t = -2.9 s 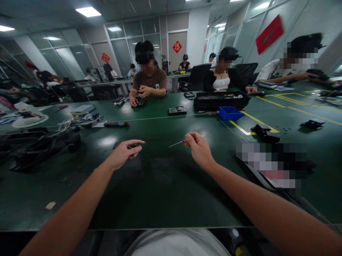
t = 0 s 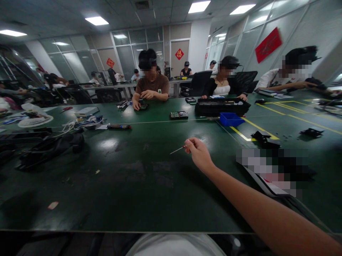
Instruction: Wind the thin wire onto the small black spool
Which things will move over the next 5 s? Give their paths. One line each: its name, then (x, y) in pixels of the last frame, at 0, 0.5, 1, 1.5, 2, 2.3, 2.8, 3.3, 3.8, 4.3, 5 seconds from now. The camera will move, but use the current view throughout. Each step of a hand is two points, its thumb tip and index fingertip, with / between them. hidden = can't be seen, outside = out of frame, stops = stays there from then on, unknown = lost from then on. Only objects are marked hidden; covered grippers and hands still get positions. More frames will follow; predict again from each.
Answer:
small black spool with silver rim: hidden hidden (76, 152) (165, 150) (166, 152) (165, 150) (165, 152) (164, 150) (166, 152) stops
thin metal wire tool with red end: (180, 149) (180, 147) (181, 154) (184, 158) (180, 146) stops
right hand: (187, 140)/(185, 145) (186, 142)/(187, 141) (182, 143)/(183, 146) (185, 142)/(186, 148) (187, 140)/(185, 141) (185, 141)/(184, 143) (182, 142)/(189, 154) (181, 146)/(181, 145) (186, 142)/(184, 141) (190, 137)/(188, 141) (185, 140)/(187, 148)

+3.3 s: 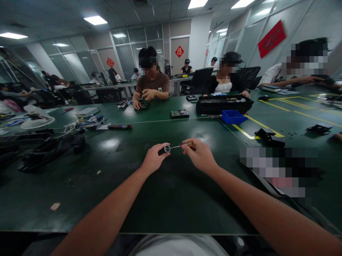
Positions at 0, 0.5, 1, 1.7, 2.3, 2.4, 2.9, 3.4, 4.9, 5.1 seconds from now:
right hand: (183, 145)/(182, 145) (188, 141)/(186, 141) (191, 136)/(189, 140) (186, 139)/(188, 147) (187, 141)/(184, 143) (187, 141)/(184, 141) (190, 136)/(189, 142) stops

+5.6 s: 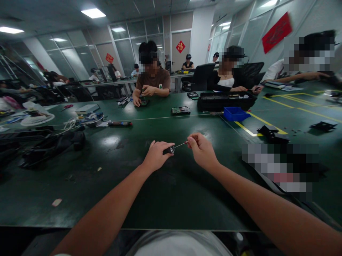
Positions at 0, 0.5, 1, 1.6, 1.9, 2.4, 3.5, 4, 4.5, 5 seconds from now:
small black spool with silver rim: (169, 150) (165, 146) (169, 149) (171, 150) (148, 148) (100, 143) hidden hidden (34, 164) (123, 143)
thin metal wire tool with red end: (182, 144) (184, 138) (184, 137) (184, 137) (184, 137) (184, 138) (182, 140) (181, 140) (181, 140) (182, 143)
left hand: (171, 154)/(175, 145) (169, 150)/(168, 143) (177, 152)/(175, 150) (178, 152)/(179, 152) (162, 140)/(165, 141) (102, 138)/(106, 136) unknown
right hand: (189, 137)/(188, 141) (192, 136)/(191, 135) (193, 136)/(191, 134) (193, 136)/(190, 134) (192, 136)/(190, 134) (191, 137)/(189, 135) (189, 138)/(187, 136) (189, 138)/(187, 137) (188, 138)/(186, 137) (186, 139)/(185, 140)

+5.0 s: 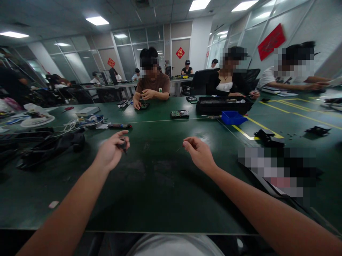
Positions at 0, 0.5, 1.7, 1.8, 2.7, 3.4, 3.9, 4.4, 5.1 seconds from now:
small black spool with silver rim: (122, 144) (163, 148) (166, 152) stops
left hand: (124, 142)/(127, 133) (167, 153)/(169, 146) (170, 156)/(172, 147) stops
right hand: (184, 142)/(183, 142) (189, 140)/(187, 141) (186, 142)/(183, 146) (186, 144)/(182, 143) (190, 136)/(188, 141) (185, 143)/(183, 145) (187, 141)/(183, 145) (188, 137)/(187, 143) (184, 140)/(185, 146)

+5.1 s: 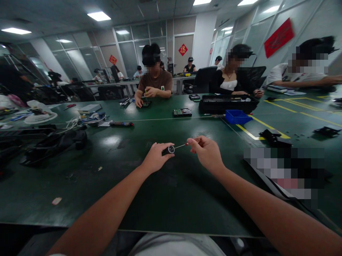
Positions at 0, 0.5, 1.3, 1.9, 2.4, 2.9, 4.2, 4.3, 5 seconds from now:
right hand: (187, 139)/(189, 145) (188, 140)/(188, 144) (191, 139)/(190, 138) (196, 135)/(193, 139) (189, 138)/(189, 143) stops

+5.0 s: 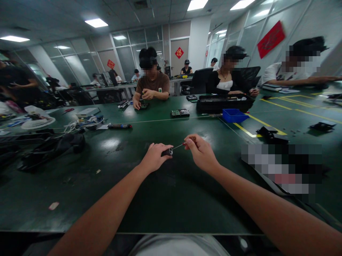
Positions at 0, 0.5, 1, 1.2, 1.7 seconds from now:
small black spool with silver rim: (168, 152) (167, 151) (162, 142) (166, 146) (170, 144)
left hand: (171, 156)/(173, 147) (170, 156)/(172, 147) (165, 143)/(165, 138) (173, 149)/(172, 144) (175, 146)/(174, 146)

